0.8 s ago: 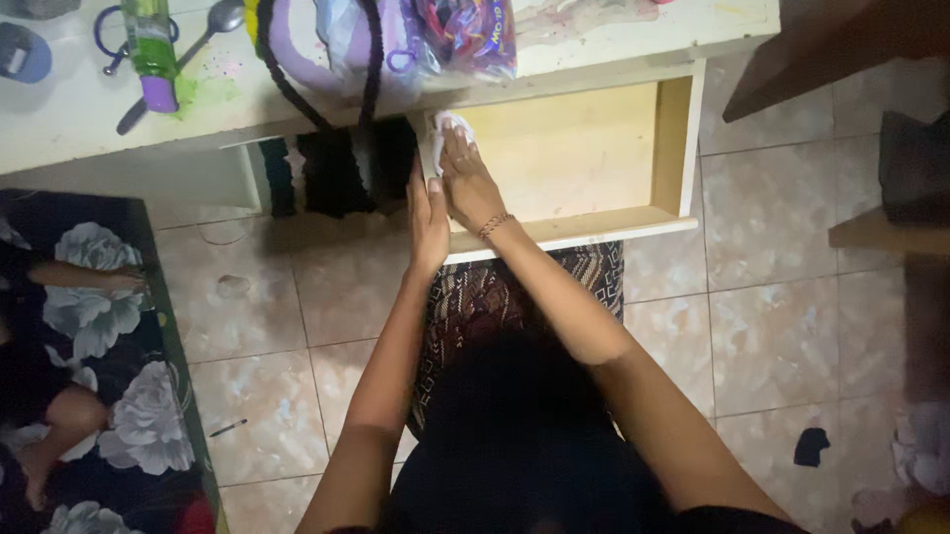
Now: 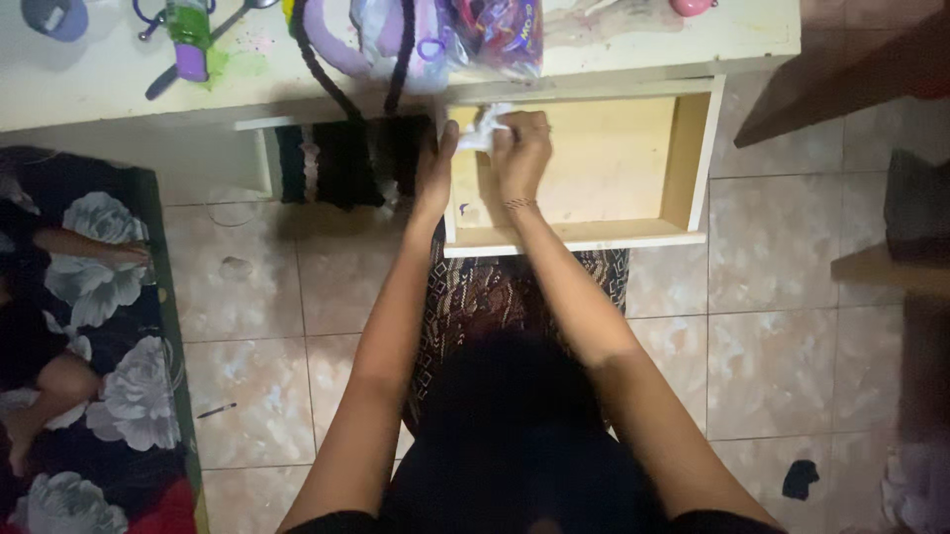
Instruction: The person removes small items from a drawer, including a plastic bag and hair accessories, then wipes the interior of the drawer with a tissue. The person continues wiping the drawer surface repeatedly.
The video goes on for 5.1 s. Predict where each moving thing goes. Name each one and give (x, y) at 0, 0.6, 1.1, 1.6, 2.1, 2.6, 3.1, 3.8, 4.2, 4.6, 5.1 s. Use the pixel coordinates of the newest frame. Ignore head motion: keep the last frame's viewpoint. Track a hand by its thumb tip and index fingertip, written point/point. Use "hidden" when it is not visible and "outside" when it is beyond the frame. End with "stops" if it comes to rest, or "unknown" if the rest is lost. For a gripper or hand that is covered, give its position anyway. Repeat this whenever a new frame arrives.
crumpled white tissue: (484, 131) (467, 184) (557, 119) (664, 124) (578, 179) (497, 230) (465, 140) (473, 222) (488, 221) (479, 214) (517, 213)
right hand: (502, 131)/(500, 119) (481, 189)/(456, 167) (547, 153)/(558, 112) (639, 147)/(656, 137) (608, 202)/(634, 204) (500, 226)/(513, 219) (466, 162)/(458, 126) (488, 221)/(466, 222) (498, 234)/(477, 226) (492, 231)/(474, 222) (528, 229)/(514, 219)

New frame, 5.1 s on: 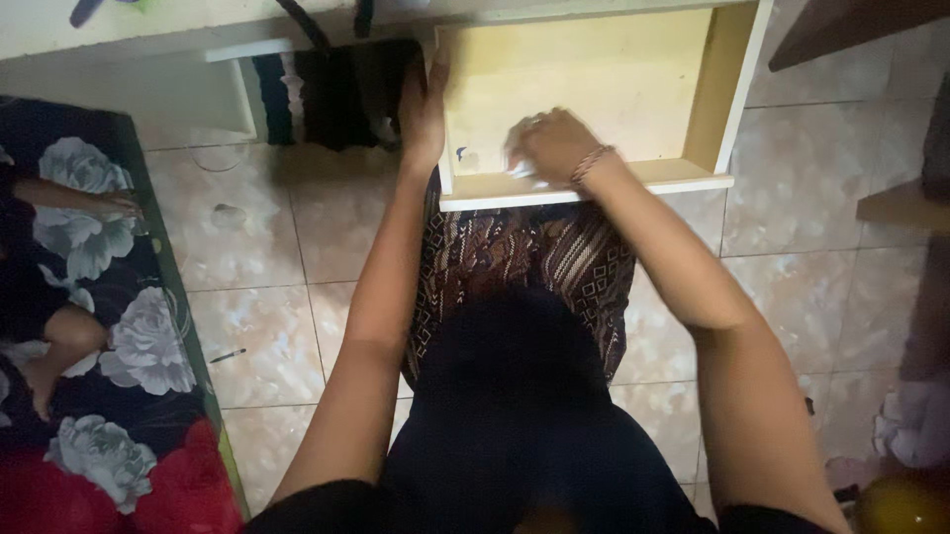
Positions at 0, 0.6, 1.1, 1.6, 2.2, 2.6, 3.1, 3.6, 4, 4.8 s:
crumpled white tissue: (521, 165) (548, 145) (572, 128) (557, 157) (496, 102) (469, 83) (469, 176) (596, 131) (585, 148) (559, 143)
right hand: (532, 182)/(518, 171) (650, 148)/(661, 143) (587, 136)/(582, 111) (578, 163)/(576, 137) (511, 111)/(504, 93) (462, 112)/(456, 72) (473, 167)/(465, 174) (620, 144)/(605, 133) (593, 158)/(587, 147) (573, 143)/(568, 142)

